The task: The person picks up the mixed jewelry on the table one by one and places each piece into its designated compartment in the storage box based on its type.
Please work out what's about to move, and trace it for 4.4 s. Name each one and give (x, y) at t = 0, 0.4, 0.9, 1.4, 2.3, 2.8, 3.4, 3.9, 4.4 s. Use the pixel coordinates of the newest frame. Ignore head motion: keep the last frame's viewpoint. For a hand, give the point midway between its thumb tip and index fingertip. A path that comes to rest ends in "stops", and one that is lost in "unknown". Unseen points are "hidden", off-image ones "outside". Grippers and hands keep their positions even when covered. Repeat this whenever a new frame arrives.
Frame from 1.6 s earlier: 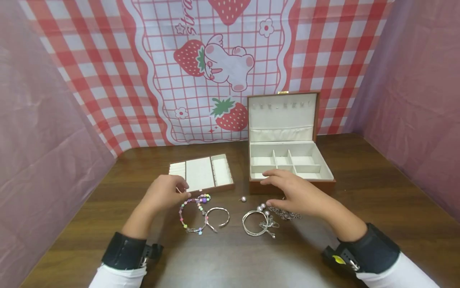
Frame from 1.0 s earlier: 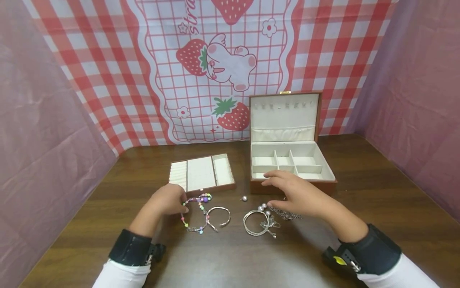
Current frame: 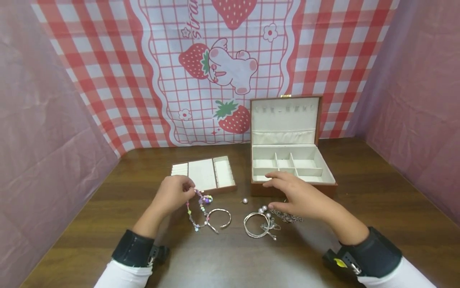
colorful beaded bracelet: (198, 209) (196, 201) (192, 192) (205, 184) (240, 179) (251, 182) (267, 180) (276, 174) (268, 162)
left hand: (198, 190) (199, 179) (198, 167) (212, 158) (248, 152) (253, 156) (262, 164) (266, 182) (248, 159)
right hand: (271, 195) (272, 194) (272, 188) (268, 180) (254, 161) (259, 161) (268, 155) (280, 147) (285, 148)

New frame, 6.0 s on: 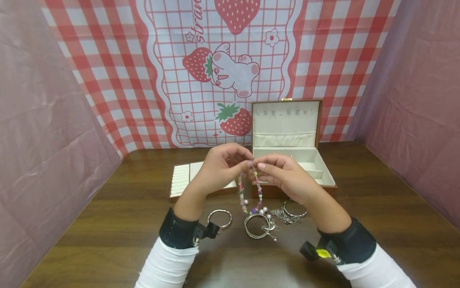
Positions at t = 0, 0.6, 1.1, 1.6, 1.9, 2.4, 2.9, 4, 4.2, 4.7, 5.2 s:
colorful beaded bracelet: (250, 190) (261, 194) (275, 194) (283, 191) (286, 168) (288, 139) (277, 127) (265, 132) stops
left hand: (257, 163) (259, 171) (262, 173) (260, 178) (254, 173) (256, 168) (258, 171) stops
right hand: (258, 167) (262, 170) (267, 166) (275, 161) (284, 143) (283, 115) (275, 101) (270, 108) (270, 109) (273, 114) (274, 113)

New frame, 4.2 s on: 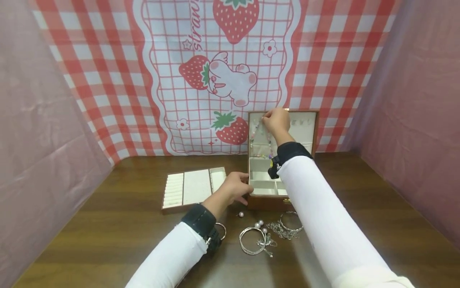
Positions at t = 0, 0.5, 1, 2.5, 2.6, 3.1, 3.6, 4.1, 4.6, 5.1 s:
left hand: (255, 182) (254, 182) (254, 182) (255, 182) (255, 182) (255, 182) (255, 182) (255, 172) (260, 156) (269, 149)
right hand: (267, 118) (270, 123) (271, 122) (256, 158) (256, 158) (262, 159) (268, 157) (270, 157) (266, 154) (267, 153)

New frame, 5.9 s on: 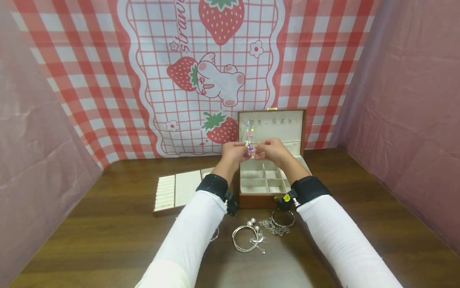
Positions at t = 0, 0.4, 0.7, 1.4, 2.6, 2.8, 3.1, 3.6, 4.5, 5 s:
colorful beaded bracelet: (250, 138) (252, 137) (252, 135) (256, 135) (257, 129) (257, 129) (257, 129) (255, 132) stops
left hand: (252, 147) (255, 146) (255, 148) (245, 167) (259, 146) (259, 145) (257, 145) (256, 147) (257, 149) (249, 146)
right hand: (258, 147) (252, 146) (253, 147) (260, 141) (264, 134) (263, 132) (264, 135) (264, 140) (263, 144) (277, 136)

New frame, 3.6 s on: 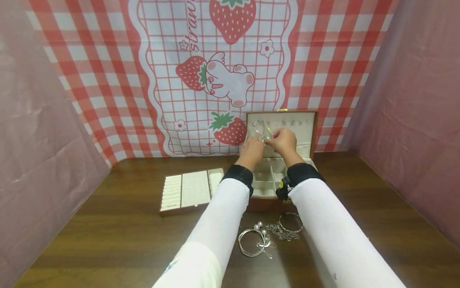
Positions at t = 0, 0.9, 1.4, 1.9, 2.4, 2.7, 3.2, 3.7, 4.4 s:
left hand: (265, 148) (265, 151) (258, 148) (253, 166) (255, 183) (253, 184) (253, 185) (254, 190) (249, 191)
right hand: (272, 141) (271, 146) (286, 138) (305, 150) (322, 171) (324, 181) (324, 183) (328, 186) (319, 182)

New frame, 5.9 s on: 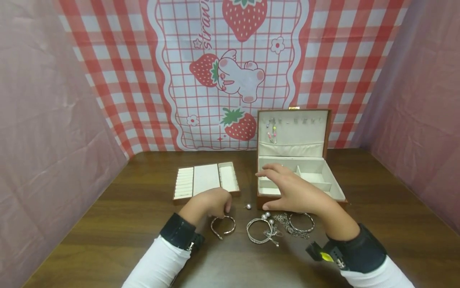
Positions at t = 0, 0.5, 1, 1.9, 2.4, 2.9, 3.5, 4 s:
thin silver open bangle: (223, 226) (224, 224) (239, 200) (249, 186) (257, 184) (277, 166) (278, 159) (272, 171)
left hand: (227, 213) (228, 212) (240, 189) (247, 174) (252, 175) (254, 179) (263, 180) (264, 182)
right hand: (264, 190) (263, 192) (262, 184) (262, 184) (268, 178) (290, 160) (286, 152) (279, 166)

